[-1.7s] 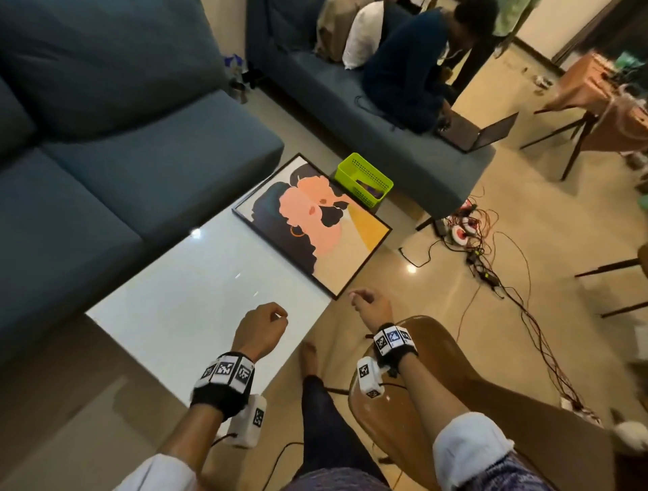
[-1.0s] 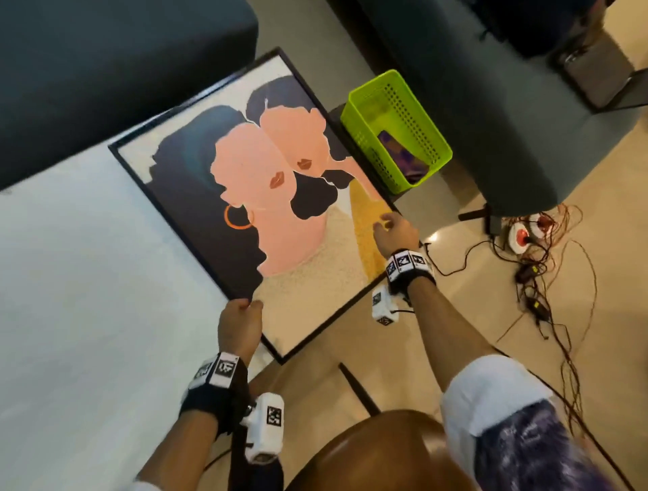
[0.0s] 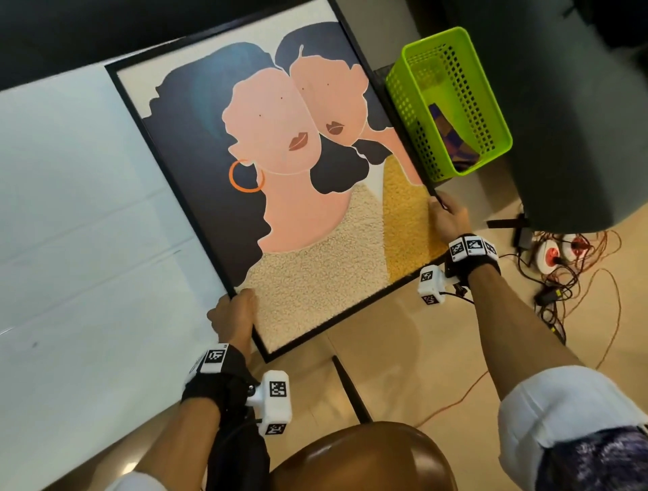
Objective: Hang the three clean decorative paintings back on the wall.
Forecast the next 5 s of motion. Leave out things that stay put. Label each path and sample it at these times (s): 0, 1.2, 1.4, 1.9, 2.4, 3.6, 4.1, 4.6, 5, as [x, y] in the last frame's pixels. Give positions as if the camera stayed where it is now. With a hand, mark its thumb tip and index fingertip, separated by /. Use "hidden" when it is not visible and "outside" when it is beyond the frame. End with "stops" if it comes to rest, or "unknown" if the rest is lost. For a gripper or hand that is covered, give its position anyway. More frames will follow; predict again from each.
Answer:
right hand: [432, 200]/[428, 194] outside unknown

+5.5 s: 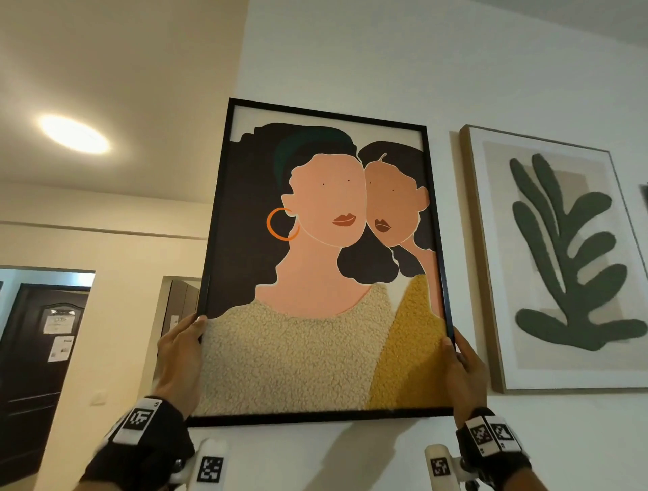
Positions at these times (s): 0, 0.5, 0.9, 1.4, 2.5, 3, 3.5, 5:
left hand: [203, 316]/[216, 328] [201, 316]/[215, 321] [203, 319]/[212, 317] [200, 323]/[198, 311] [202, 323]/[199, 308] [201, 321]/[199, 307] [202, 316]/[199, 305] [223, 327]/[214, 318]

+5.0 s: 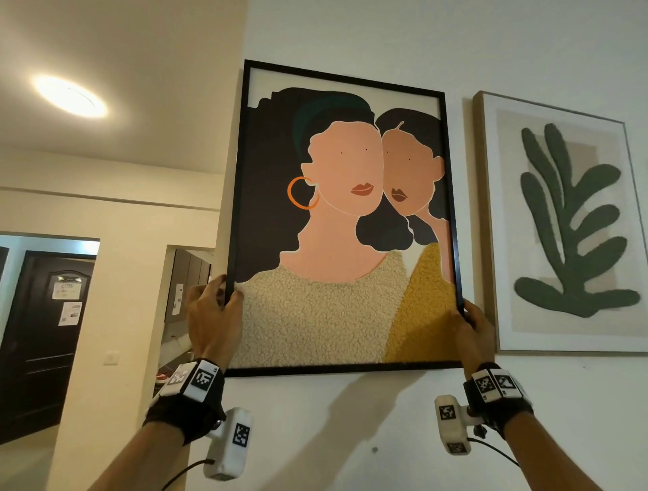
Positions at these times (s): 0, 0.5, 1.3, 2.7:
right hand: [454, 308]/[454, 298] [454, 314]/[455, 299] [451, 314]/[453, 301] [462, 319]/[469, 306]

